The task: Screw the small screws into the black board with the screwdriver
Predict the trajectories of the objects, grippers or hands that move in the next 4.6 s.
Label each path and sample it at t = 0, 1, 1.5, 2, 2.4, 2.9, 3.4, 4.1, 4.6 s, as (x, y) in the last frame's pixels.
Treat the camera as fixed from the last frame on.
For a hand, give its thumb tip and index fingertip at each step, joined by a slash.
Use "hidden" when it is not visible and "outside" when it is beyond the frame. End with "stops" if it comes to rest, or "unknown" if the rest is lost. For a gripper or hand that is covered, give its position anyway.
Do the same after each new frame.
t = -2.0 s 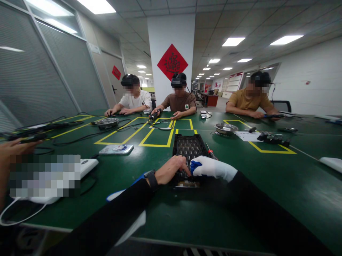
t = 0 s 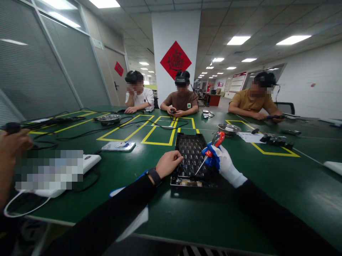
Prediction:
red and black screwdriver: (212, 149) (217, 147) (219, 157) stops
left hand: (183, 158)/(180, 162) (188, 164)/(187, 163) (185, 159)/(184, 159) (186, 159)/(186, 158) (187, 160)/(189, 159) (188, 161)/(190, 160) (189, 161)/(188, 163) (189, 161)/(189, 163) (182, 157)/(180, 160)
right hand: (213, 145)/(210, 146) (218, 143)/(216, 143) (220, 156)/(214, 151) (210, 148)/(209, 147) (194, 155)/(197, 162) (194, 160)/(196, 164) (194, 160)/(194, 161) (197, 161)/(197, 164) (202, 177)/(200, 179)

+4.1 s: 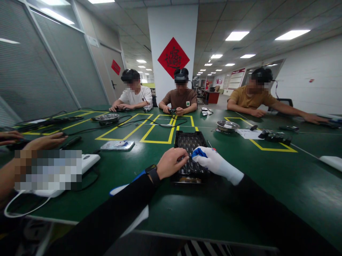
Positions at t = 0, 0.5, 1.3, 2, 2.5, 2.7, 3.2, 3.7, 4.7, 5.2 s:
red and black screwdriver: (214, 149) (214, 149) (214, 149) (214, 149) (214, 149) (214, 149) (216, 150) (217, 148) (213, 136) hidden
left hand: (188, 158)/(187, 160) (180, 154)/(179, 158) (181, 154)/(179, 158) (182, 154)/(179, 158) (183, 155)/(179, 159) (184, 154)/(180, 159) (179, 153)/(175, 153) (174, 152)/(173, 152) (177, 137)/(175, 139) (174, 146)/(177, 146)
right hand: (196, 158)/(196, 160) (200, 173)/(198, 175) (198, 173)/(198, 174) (196, 172)/(195, 165) (195, 172)/(195, 167) (196, 172)/(196, 169) (215, 141)/(213, 144) (214, 150)/(222, 154) (218, 139)/(217, 135) unknown

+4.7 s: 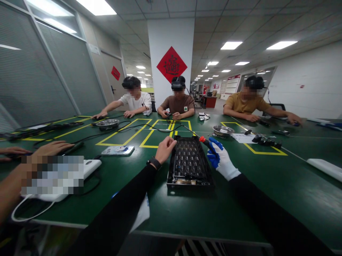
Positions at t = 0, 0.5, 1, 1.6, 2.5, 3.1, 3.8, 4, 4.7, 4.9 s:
left hand: (175, 142)/(173, 144) (173, 151)/(176, 151) (170, 150)/(174, 150) (190, 155)/(185, 161) (189, 167)/(191, 164) stops

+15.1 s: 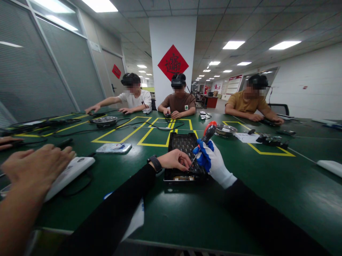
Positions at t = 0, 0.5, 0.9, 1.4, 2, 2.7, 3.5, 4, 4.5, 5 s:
red and black screwdriver: (203, 142) (204, 141) (206, 142) (207, 140) (208, 154) hidden hidden (203, 147) hidden hidden
left hand: (188, 172)/(191, 167) (188, 172)/(192, 166) (190, 169)/(191, 165) (191, 166)/(191, 164) (171, 150)/(167, 151) (171, 150)/(167, 151) (187, 155)/(186, 155) stops
right hand: (204, 143)/(202, 144) (205, 142)/(203, 143) (206, 142)/(202, 142) (210, 141)/(205, 143) (206, 151)/(211, 156) (192, 150)/(191, 148) (194, 151)/(192, 150) (191, 163)/(192, 162) (191, 154)/(192, 154) (195, 150)/(199, 151)

